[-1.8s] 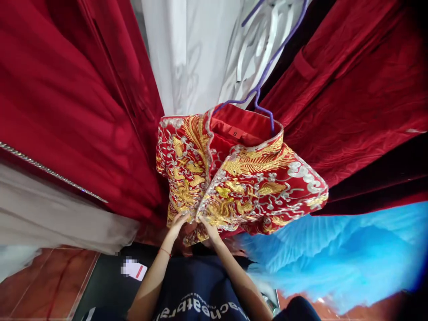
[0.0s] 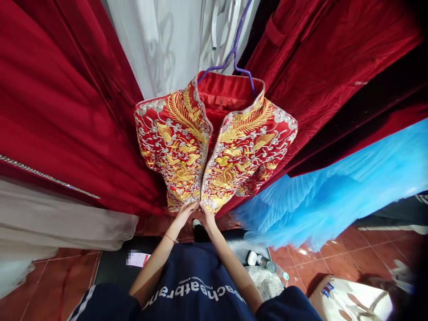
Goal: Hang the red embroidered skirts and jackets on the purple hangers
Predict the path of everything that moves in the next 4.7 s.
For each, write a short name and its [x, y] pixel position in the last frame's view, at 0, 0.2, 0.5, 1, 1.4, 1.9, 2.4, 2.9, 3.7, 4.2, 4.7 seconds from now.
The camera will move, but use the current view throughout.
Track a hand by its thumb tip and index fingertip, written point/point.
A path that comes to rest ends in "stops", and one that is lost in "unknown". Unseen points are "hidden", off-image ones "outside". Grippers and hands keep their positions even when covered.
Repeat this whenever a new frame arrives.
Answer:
red and gold embroidered jacket: [213, 147] [214, 147] [213, 147] [212, 148] [213, 150] [212, 148] [212, 148] [208, 149] [208, 149] [213, 151] [220, 152]
left hand: [197, 204]/[196, 201] [197, 205]/[195, 201] [196, 205]/[193, 202] [192, 200]/[192, 200] [196, 201]/[195, 200] [193, 201]/[194, 200] [195, 208]/[193, 204] [191, 213]/[191, 212] [193, 208]/[192, 204] [194, 200]/[191, 198] [194, 194]/[191, 192]
right hand: [201, 203]/[202, 204] [200, 202]/[201, 204] [199, 198]/[198, 203] [195, 201]/[195, 203] [197, 201]/[198, 204] [194, 206]/[194, 214] [197, 208]/[196, 210] [194, 213]/[192, 217] [197, 194]/[193, 198] [209, 152]/[201, 162] [212, 137]/[203, 145]

